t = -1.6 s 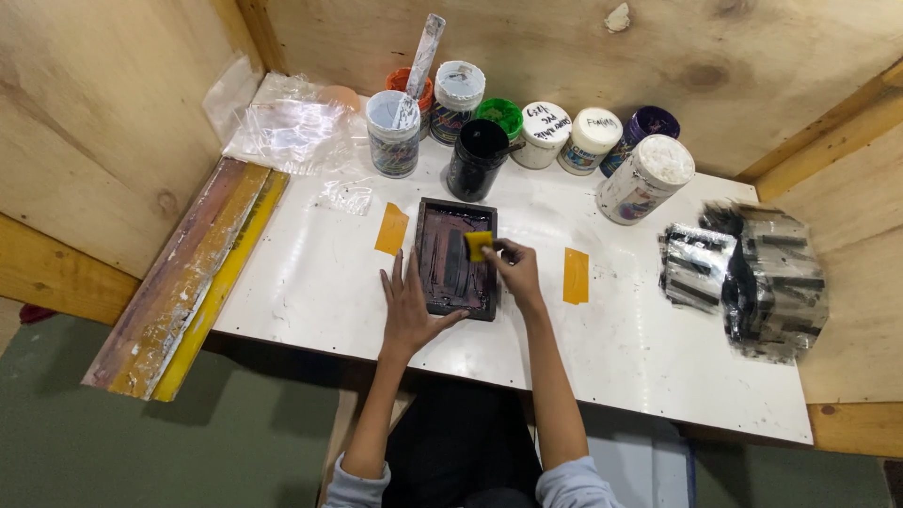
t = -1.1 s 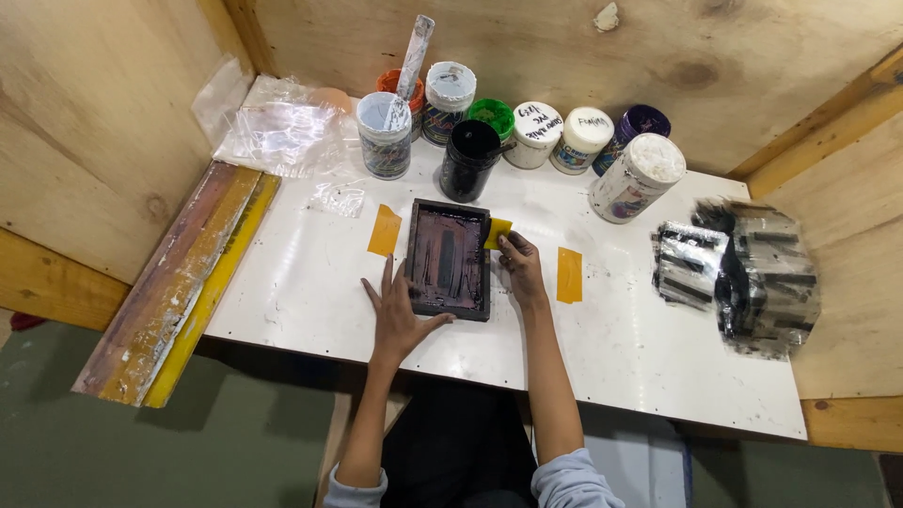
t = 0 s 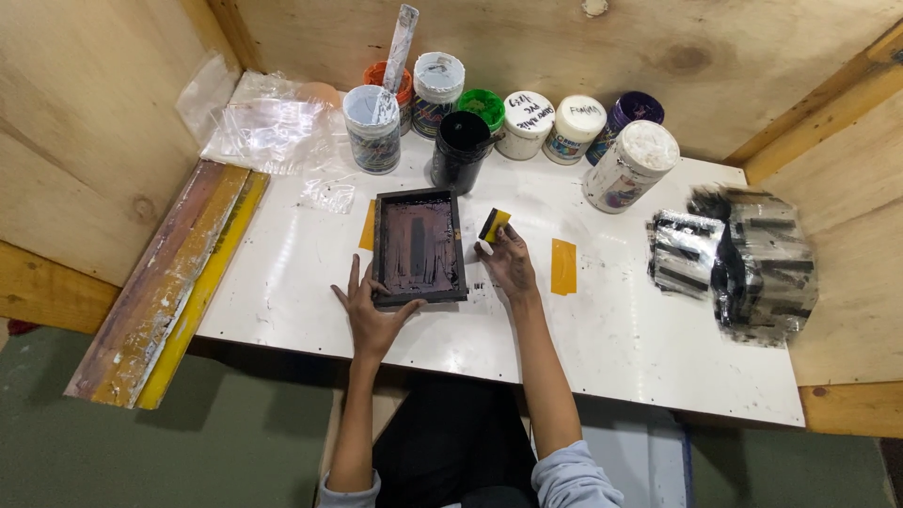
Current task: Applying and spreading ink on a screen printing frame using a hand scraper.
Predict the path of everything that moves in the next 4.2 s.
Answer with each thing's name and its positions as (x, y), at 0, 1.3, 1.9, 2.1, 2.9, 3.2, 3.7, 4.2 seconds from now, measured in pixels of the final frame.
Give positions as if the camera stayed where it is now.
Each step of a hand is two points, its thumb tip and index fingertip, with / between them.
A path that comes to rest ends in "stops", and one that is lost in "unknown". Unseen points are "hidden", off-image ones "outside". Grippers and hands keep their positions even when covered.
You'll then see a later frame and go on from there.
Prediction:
black screen printing frame: (419, 247) (302, 250) (466, 250) stops
small yellow scraper: (494, 226) (506, 236) (559, 233) (554, 233) (500, 231) (494, 231) (455, 223) (455, 261)
left hand: (421, 303)/(376, 265) (331, 319)/(281, 330) (471, 307)/(422, 254) (471, 305)/(421, 256) (474, 302)/(423, 257) (474, 302)/(426, 262) (473, 301)/(434, 275) (471, 304)/(433, 279)
right hand: (496, 228)/(493, 219) (509, 240)/(506, 228) (564, 238)/(558, 232) (561, 237)/(555, 231) (500, 232)/(504, 229) (493, 232)/(500, 228) (459, 229)/(458, 222) (468, 266)/(459, 262)

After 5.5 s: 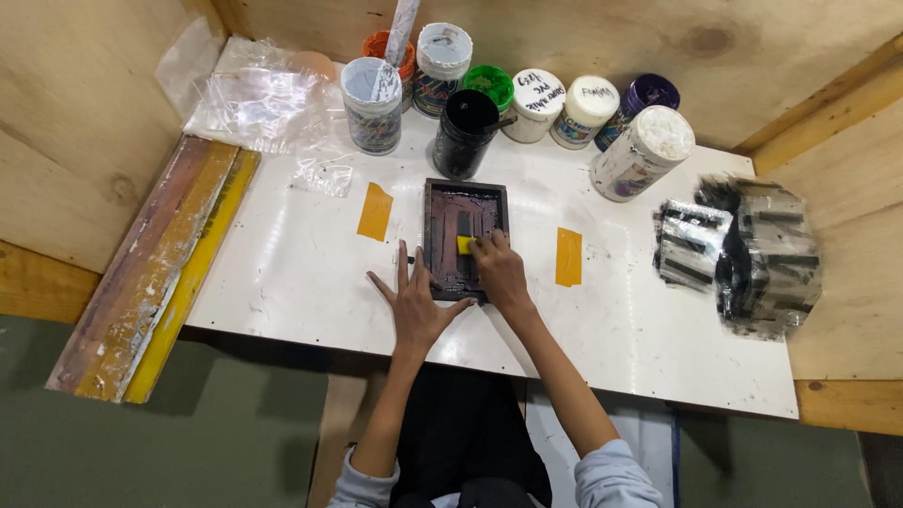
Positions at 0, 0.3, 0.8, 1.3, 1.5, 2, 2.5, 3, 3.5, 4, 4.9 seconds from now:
black screen printing frame: (467, 240) (468, 240) (474, 244) (484, 246) (521, 247) (503, 243) (493, 239) stops
small yellow scraper: (467, 246) (469, 278) (490, 246) (508, 245) (571, 248) (551, 231) (528, 228) (490, 208) (480, 226) (481, 267) (493, 251)
left hand: (474, 296)/(435, 271) (473, 298)/(435, 277) (479, 300)/(432, 250) (490, 305)/(457, 259) (521, 317)/(502, 287) (494, 307)/(472, 288) (478, 298)/(460, 278) stops
right hand: (480, 254)/(470, 246) (487, 286)/(473, 278) (498, 253)/(499, 241) (511, 250)/(508, 240) (565, 255)/(573, 244) (546, 237)/(547, 224) (529, 235)/(528, 222) (496, 213)/(499, 207) (492, 234)/(488, 227) (498, 271)/(487, 267) (508, 256)/(499, 250)

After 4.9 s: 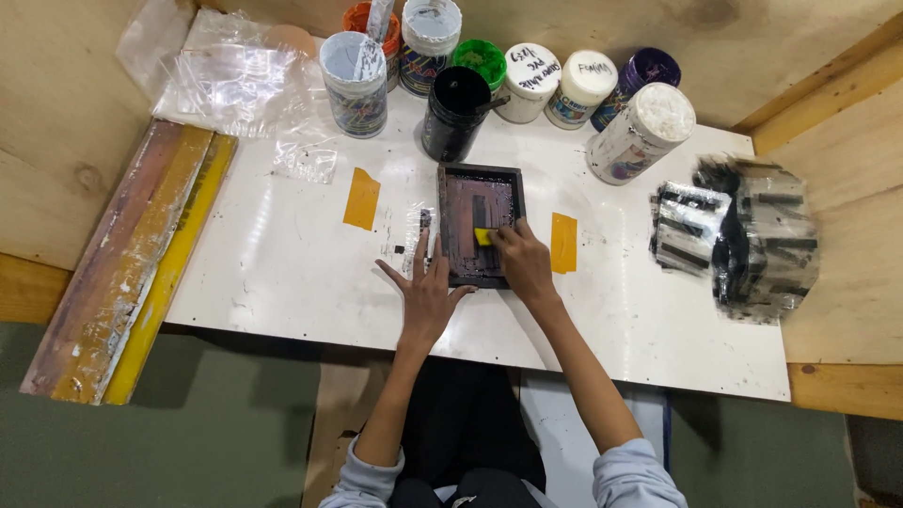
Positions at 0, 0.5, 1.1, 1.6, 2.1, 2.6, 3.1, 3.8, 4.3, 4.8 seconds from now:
black screen printing frame: (481, 226) (484, 225) (479, 225) (481, 225) (491, 227) (497, 222) (532, 217) (337, 245) (254, 237) (254, 230)
small yellow scraper: (484, 237) (488, 266) (481, 203) (484, 260) (499, 244) (521, 228) (614, 236) (332, 288) (289, 280) (278, 288)
left hand: (472, 287)/(448, 262) (471, 288)/(448, 266) (468, 286)/(448, 267) (472, 286)/(445, 267) (470, 274)/(455, 243) (431, 257)/(418, 248) (483, 315)/(455, 275) (331, 315)/(311, 304) (241, 311)/(228, 305) (230, 300)/(213, 292)
right hand: (499, 243)/(490, 237) (505, 271)/(493, 265) (494, 207)/(486, 204) (502, 265)/(493, 258) (509, 250)/(505, 240) (530, 232)/(526, 228) (613, 243)/(622, 235) (342, 282)/(329, 281) (310, 276)/(292, 274) (284, 294)/(269, 293)

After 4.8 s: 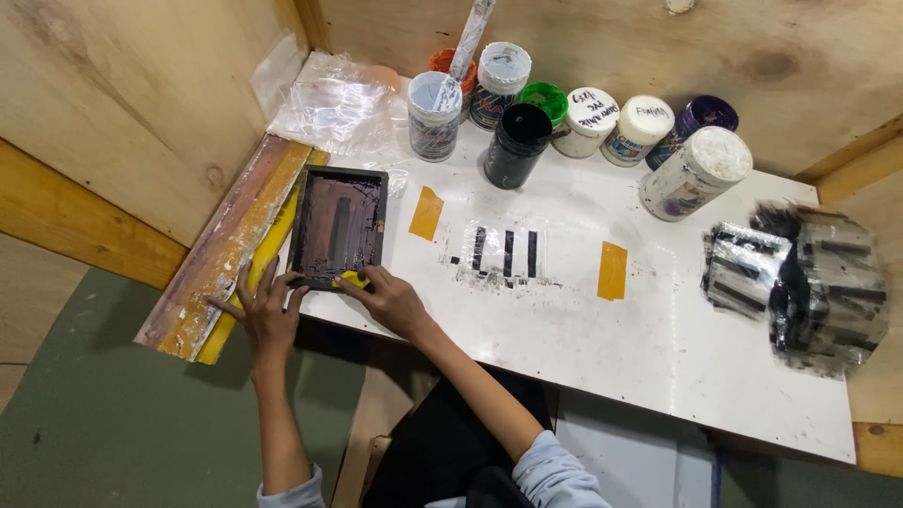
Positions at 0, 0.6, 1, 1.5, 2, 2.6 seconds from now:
left hand: (308, 289)/(296, 280) (316, 290)/(303, 278) (323, 297)/(322, 291) (464, 247)/(461, 228) (467, 236)/(459, 215) (460, 234)/(464, 227)
right hand: (355, 287)/(344, 284) (353, 294)/(348, 280) (459, 249)/(457, 241) (522, 249)/(530, 233) (530, 243)/(540, 224) (545, 236)/(542, 221)

